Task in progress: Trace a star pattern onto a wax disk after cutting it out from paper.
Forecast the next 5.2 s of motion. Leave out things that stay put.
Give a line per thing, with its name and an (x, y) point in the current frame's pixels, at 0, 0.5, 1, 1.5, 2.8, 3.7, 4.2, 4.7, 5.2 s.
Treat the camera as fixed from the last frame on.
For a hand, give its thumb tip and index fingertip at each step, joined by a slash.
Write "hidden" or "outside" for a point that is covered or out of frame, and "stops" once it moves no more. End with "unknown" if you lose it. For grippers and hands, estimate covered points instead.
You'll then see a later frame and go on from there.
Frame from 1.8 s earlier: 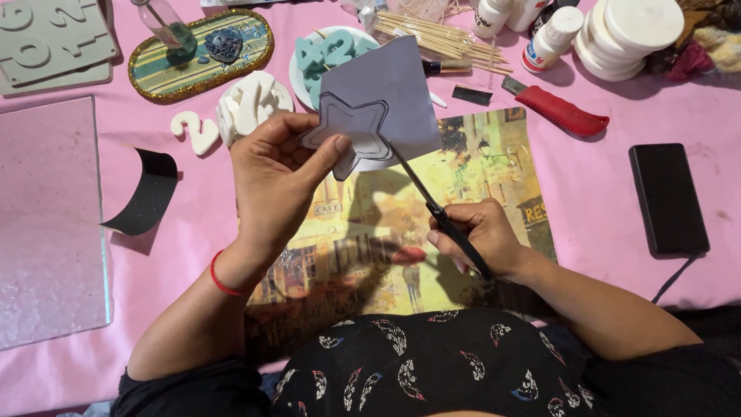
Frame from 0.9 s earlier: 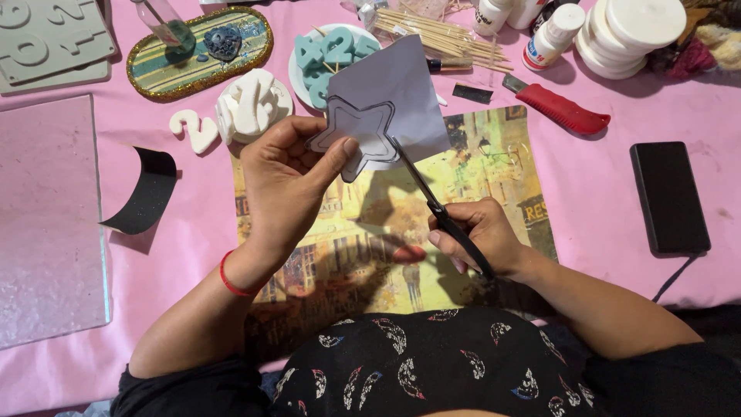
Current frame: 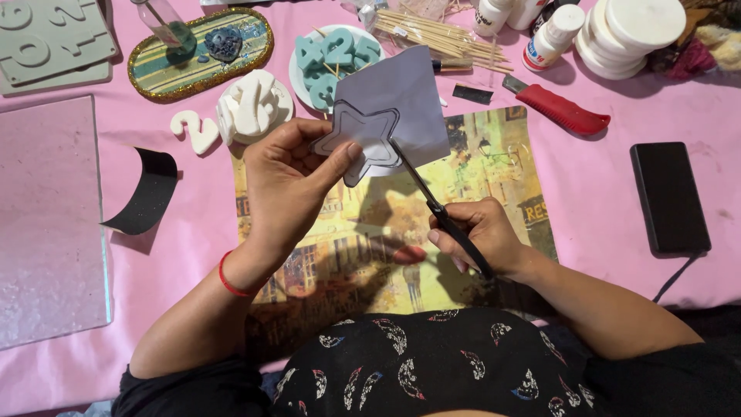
paper star template: (362, 139) (360, 142) (378, 161) (398, 169) (397, 172) (394, 183) (374, 176) (369, 177) (362, 156)
white paper sheet: (409, 101) (405, 100) (409, 112) (418, 122) (419, 123) (413, 130) (401, 126) (397, 126) (405, 119)
left hand: (355, 148)/(336, 128) (354, 148)/(335, 130) (368, 159)/(357, 155) (395, 175)/(387, 172) (398, 180)/(386, 178) (384, 162)/(381, 175) (372, 152)/(369, 151) (365, 153)/(359, 159) (390, 165)/(376, 159)
right hand: (431, 233)/(438, 244) (432, 237)/(439, 246) (436, 238)/(437, 244) (435, 235)/(427, 234) (433, 233)/(429, 233) (431, 241)/(430, 242) stops

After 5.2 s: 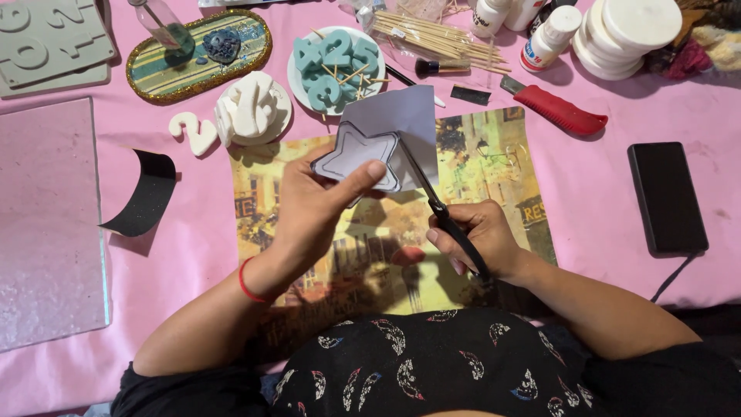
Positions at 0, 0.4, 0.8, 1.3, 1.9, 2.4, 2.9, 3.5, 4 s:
paper star template: (360, 156) (359, 153) (349, 144) (349, 135) (343, 136) (348, 143) (353, 150) (353, 150) (351, 164)
white paper sheet: (403, 119) (406, 122) (410, 130) (410, 138) (405, 146) (408, 152) (412, 160) (411, 159) (404, 165)
left hand: (388, 165)/(374, 159) (377, 163)/(370, 169) (371, 154)/(362, 161) (368, 154)/(354, 145) (362, 153)/(353, 149) (366, 159)/(357, 156) (368, 166)/(360, 164) (369, 166)/(362, 165) (359, 152)/(352, 150)

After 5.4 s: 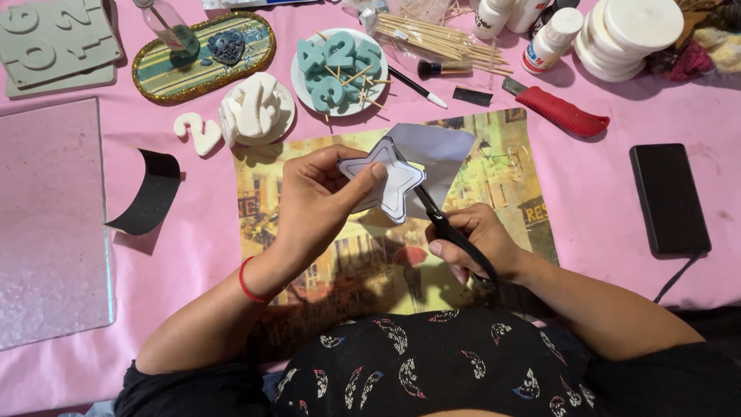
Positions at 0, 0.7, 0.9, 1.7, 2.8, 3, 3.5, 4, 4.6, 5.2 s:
paper star template: (386, 178) (392, 181) (391, 182) (397, 183) (382, 182) (383, 184) (363, 170) (361, 160) (355, 148) (358, 124)
white paper sheet: (434, 153) (441, 152) (442, 153) (445, 154) (433, 169) (432, 170) (416, 178) (413, 175) (400, 190) (657, 115)
black-handled scissors: (435, 217) (437, 221) (436, 221) (437, 219) (441, 214) (440, 213) (440, 212) (440, 210) (439, 212) (470, 171)
left hand: (378, 168)/(375, 165) (385, 171)/(384, 170) (388, 171)/(387, 170) (391, 176)/(387, 174) (384, 174)/(379, 174) (382, 176)/(376, 175) (369, 159)/(363, 159) (372, 154)/(357, 144) (362, 144)/(348, 140) (352, 122)/(339, 119)
right hand: (434, 245)/(440, 254) (432, 244)/(427, 246) (431, 246)/(426, 249) (430, 243)/(433, 250) (434, 238)/(431, 242) (434, 237)/(431, 241) (434, 237)/(431, 240) (435, 235)/(435, 240) (434, 233)/(437, 242) (486, 205)/(486, 157)

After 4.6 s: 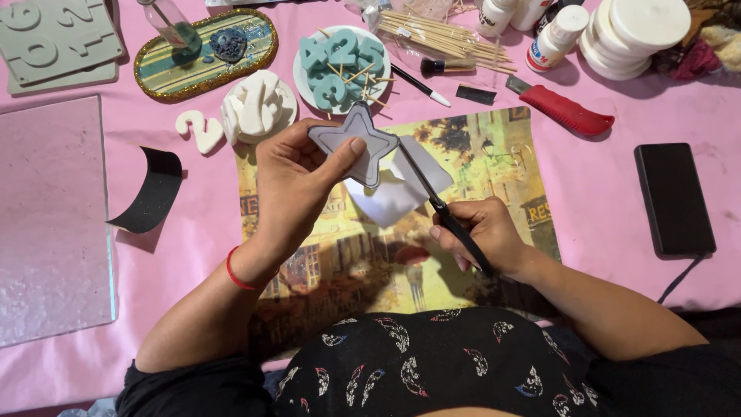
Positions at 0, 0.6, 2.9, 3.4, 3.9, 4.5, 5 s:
paper star template: (357, 145) (359, 120) (372, 113) (380, 114) (398, 168) (387, 190) (387, 184)
white paper sheet: (402, 186) (653, 104) stops
black-handled scissors: (441, 208) (473, 166) (480, 149) stops
white wax disk: (650, 19) (650, 19) (627, 40) (475, 122) (386, 187) stops
left hand: (364, 141)/(350, 136) (353, 118)/(340, 115) (341, 117)/(339, 119) (354, 122)/(353, 118) (386, 158)/(385, 159) (415, 254)/(427, 225) (402, 218)/(409, 197)
right hand: (436, 230)/(439, 239) (489, 202)/(489, 153) (623, 40)/(648, 17) (519, 109)/(514, 84) (432, 125)/(428, 131) (404, 176)/(401, 169) (406, 179)/(406, 174)

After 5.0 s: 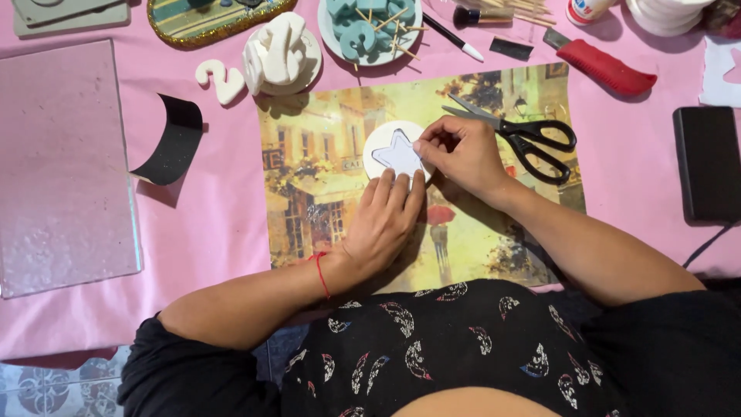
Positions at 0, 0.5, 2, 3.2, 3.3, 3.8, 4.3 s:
black pencil: (443, 30) (443, 30) (461, 39) (507, 165) (605, 132) (531, 153) (546, 144)
white pencil cap: (472, 52) (472, 52) (470, 108) (428, 202) (419, 226) (412, 200) (412, 200)
left hand: (412, 193)/(422, 170) (421, 205)/(413, 166) (449, 218)/(411, 162) (434, 220)/(423, 210) (426, 236)/(433, 225) (407, 207)/(422, 217) (404, 209)/(419, 219)
right hand: (419, 149)/(419, 144) (421, 152)/(423, 144) (471, 93)/(463, 76) (487, 165)/(462, 182) (608, 116)/(546, 143) (479, 184)/(479, 160) (480, 174)/(480, 168)

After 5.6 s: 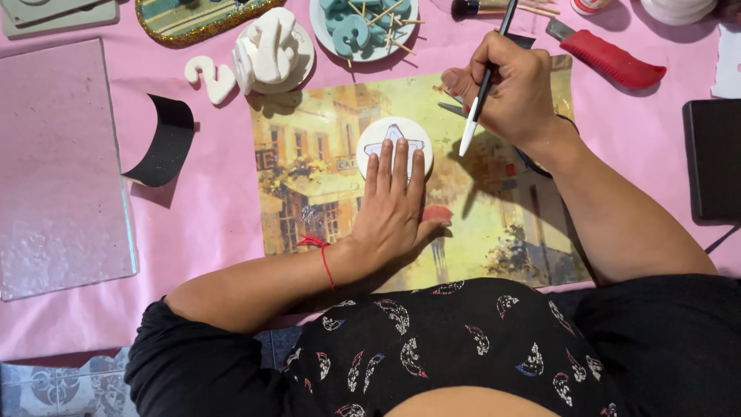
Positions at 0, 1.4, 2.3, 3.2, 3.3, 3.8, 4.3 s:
black pencil: (494, 52) (425, 103) (422, 107) (423, 103) (423, 103) (423, 103) (430, 97)
white pencil cap: (468, 134) (490, 72) (469, 68) (470, 64) (468, 65) (471, 64) (478, 60)
right hand: (443, 75)/(479, 84) (394, 117)/(386, 109) (399, 127)/(397, 127) (400, 122)/(396, 119) (399, 124)/(397, 121) (400, 122)/(398, 120) (407, 117)/(403, 114)

